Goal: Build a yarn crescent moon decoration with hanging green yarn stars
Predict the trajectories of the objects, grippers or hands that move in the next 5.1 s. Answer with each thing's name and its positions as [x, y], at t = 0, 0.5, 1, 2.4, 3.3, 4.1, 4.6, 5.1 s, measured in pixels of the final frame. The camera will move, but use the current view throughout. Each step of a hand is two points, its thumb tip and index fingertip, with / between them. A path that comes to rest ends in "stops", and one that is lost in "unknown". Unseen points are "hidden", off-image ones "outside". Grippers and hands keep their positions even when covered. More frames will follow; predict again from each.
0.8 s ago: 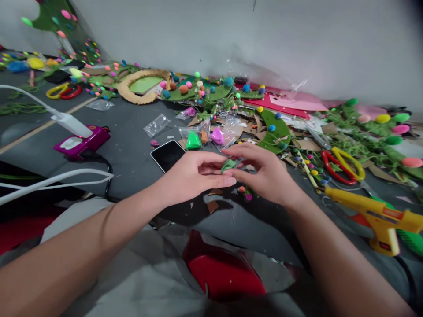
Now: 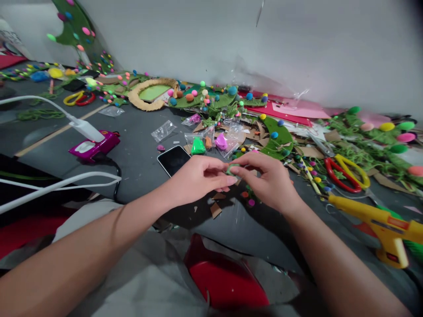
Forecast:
green clay lump: [231, 169] [278, 148] [273, 156] hidden hidden hidden hidden hidden
clear bag of magenta clay: [192, 120] [192, 120] [192, 120] [192, 120] [192, 120] [197, 117] [221, 162] [221, 172]
small purple clay blob: [161, 148] [161, 148] [161, 141] [157, 135] [157, 137] [157, 142] [157, 147] [157, 147]
left hand: [239, 183]/[234, 180] [161, 148]/[163, 138] [168, 142]/[166, 142] [165, 138]/[162, 139] [165, 143]/[165, 141] [195, 118]/[190, 121] [234, 182]/[238, 161] [232, 196]/[239, 155]
right hand: [235, 165]/[234, 165] [274, 136]/[265, 143] [274, 134]/[264, 156] [245, 152]/[245, 166] [244, 154]/[244, 168] [243, 153]/[244, 169] [229, 168]/[229, 173] [229, 169]/[230, 177]

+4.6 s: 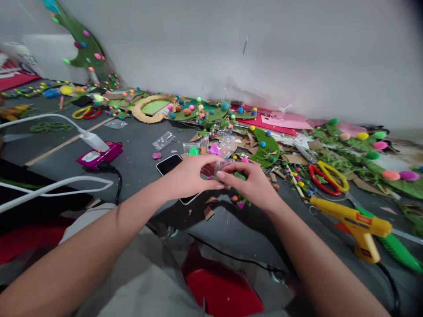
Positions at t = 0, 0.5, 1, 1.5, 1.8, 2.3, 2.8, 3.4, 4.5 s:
clear bag of magenta clay: [211, 168] [212, 177] [210, 176] [210, 175] [208, 174] [213, 170] [214, 175] [213, 172] [214, 171]
left hand: [224, 186]/[227, 168] [222, 198]/[228, 162] [217, 186]/[216, 172] [216, 183]/[220, 165] [212, 187]/[220, 160] [214, 183]/[216, 166] [218, 186]/[214, 174] [218, 174]/[215, 171] [223, 178]/[220, 174]
right hand: [218, 173]/[219, 178] [218, 174]/[219, 182] [223, 176]/[227, 182] [216, 184]/[214, 178] [219, 184]/[218, 176] [222, 180]/[217, 171] [217, 187]/[216, 176] [220, 180]/[222, 182] [219, 178]/[217, 175]

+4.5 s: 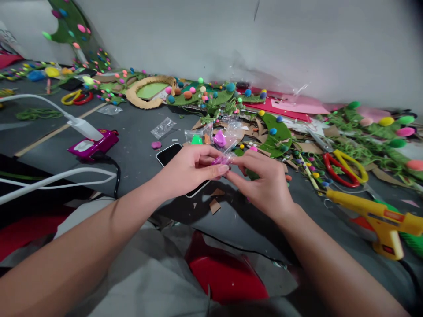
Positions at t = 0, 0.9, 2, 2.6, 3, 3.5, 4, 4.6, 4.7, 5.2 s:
green clay lump: hidden [252, 171] [250, 162] [251, 162] [252, 163] [273, 152] hidden hidden hidden hidden
clear bag of magenta clay: [221, 161] [216, 165] [218, 160] [216, 160] [216, 160] [214, 162] [214, 154] [216, 154] [215, 154] [210, 162]
small pinch of magenta clay: hidden hidden hidden hidden hidden [266, 140] [237, 165] hidden hidden hidden
left hand: [232, 169]/[228, 164] [225, 162]/[222, 165] [218, 161]/[220, 159] [217, 159]/[218, 158] [217, 162]/[219, 161] [216, 164]/[217, 163] [217, 162]/[219, 157] [216, 164]/[217, 157] [215, 163]/[215, 156] [219, 167]/[218, 165]
right hand: [227, 169]/[225, 166] [227, 164]/[226, 167] [232, 157]/[233, 161] [236, 155]/[231, 158] [228, 164]/[230, 160] [267, 135]/[266, 143] [234, 156]/[233, 166] [231, 160]/[234, 169] [232, 160]/[235, 169] [228, 169]/[234, 177]

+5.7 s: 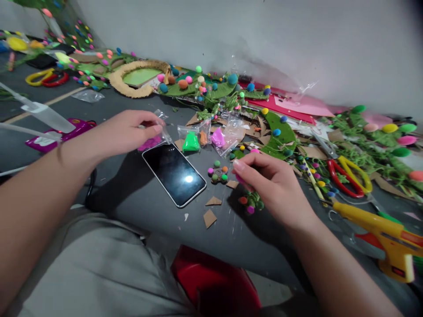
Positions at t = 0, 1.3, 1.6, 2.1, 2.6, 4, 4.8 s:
green clay lump: hidden [225, 171] [223, 178] [223, 159] [230, 163] [226, 174] [251, 154]
left hand: [167, 128]/[166, 124] [227, 175]/[227, 174] [226, 172]/[224, 173] [211, 160]/[215, 154] [215, 171]/[214, 168] [221, 177]/[222, 168] [221, 178]/[224, 165]
right hand: [235, 165]/[233, 174] [224, 178]/[221, 168] [216, 191]/[211, 169] [243, 163]/[238, 154] [234, 172]/[232, 166] [222, 182]/[222, 173] [253, 153]/[244, 146]

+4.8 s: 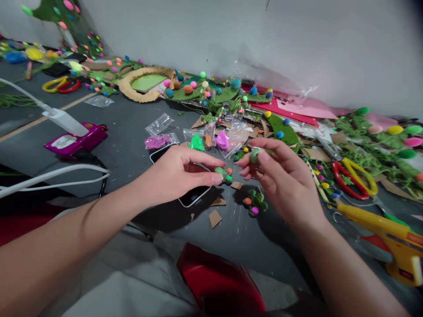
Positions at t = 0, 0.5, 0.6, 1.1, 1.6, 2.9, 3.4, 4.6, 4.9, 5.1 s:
green clay lump: [255, 156] hidden hidden hidden hidden hidden hidden [242, 130] stops
small green clay piece blended with magenta: [219, 171] [220, 170] [221, 173] hidden hidden hidden hidden [227, 176] [228, 174] [227, 181]
left hand: [226, 179]/[229, 167] [221, 173]/[236, 167] [223, 174]/[237, 169] [225, 177]/[238, 171] [226, 179]/[237, 172] [202, 150]/[207, 154] [221, 178]/[215, 184] [230, 173]/[233, 171] [229, 178]/[231, 171] [229, 174]/[228, 172]
right hand: [257, 155]/[249, 149] [240, 173]/[234, 169] [238, 174]/[231, 170] [240, 173]/[236, 175] [246, 166]/[245, 173] [291, 134]/[284, 142] [251, 133]/[252, 128] [232, 180]/[227, 178] [225, 190]/[226, 175] [232, 178]/[229, 175]

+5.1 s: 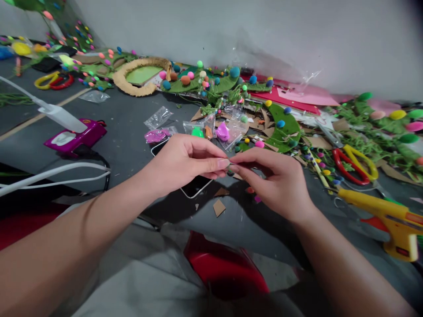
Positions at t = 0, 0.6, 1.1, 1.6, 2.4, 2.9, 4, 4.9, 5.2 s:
small green clay piece blended with magenta: [230, 170] [235, 167] [233, 154] [231, 163] [231, 168] [226, 159] [231, 162] [228, 162] [227, 165]
left hand: [232, 163]/[231, 161] [241, 176]/[243, 161] [227, 163]/[226, 154] [234, 169]/[233, 152] [230, 170]/[233, 166] [233, 171]/[242, 149] [231, 161]/[231, 152] [236, 179]/[229, 154] [237, 178]/[227, 156]
right hand: [235, 167]/[232, 164] [234, 171]/[230, 160] [247, 153]/[248, 152] [237, 160]/[236, 162] [235, 167]/[232, 167] [236, 169]/[222, 152] [237, 167]/[233, 148] [238, 163]/[236, 150] [230, 171]/[228, 159]

